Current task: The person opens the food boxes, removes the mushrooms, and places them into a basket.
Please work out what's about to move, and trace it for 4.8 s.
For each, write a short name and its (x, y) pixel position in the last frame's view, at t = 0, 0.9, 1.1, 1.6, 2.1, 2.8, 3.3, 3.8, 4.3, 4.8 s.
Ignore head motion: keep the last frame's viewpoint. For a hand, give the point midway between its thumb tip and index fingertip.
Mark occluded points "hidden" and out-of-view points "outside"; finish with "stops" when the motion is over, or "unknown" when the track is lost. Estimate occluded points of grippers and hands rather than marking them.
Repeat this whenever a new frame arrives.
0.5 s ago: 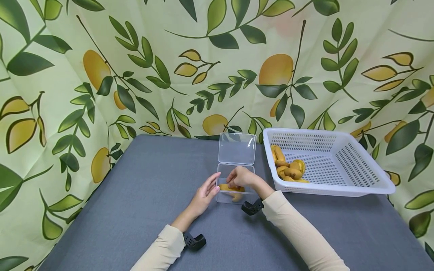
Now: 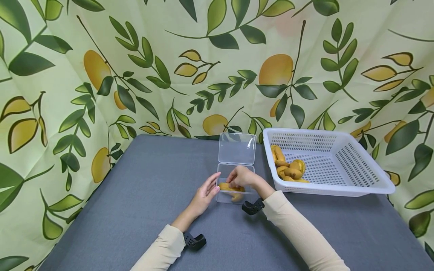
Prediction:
yellow-brown toy mushroom: (232, 190) (235, 181) (236, 179) (238, 175) (244, 171) (258, 168) (268, 163) (279, 160) (283, 164) (282, 167)
right hand: (231, 187) (235, 176) (236, 174) (239, 170) (247, 166) (261, 162) (273, 157) (283, 155) (289, 158) (292, 159)

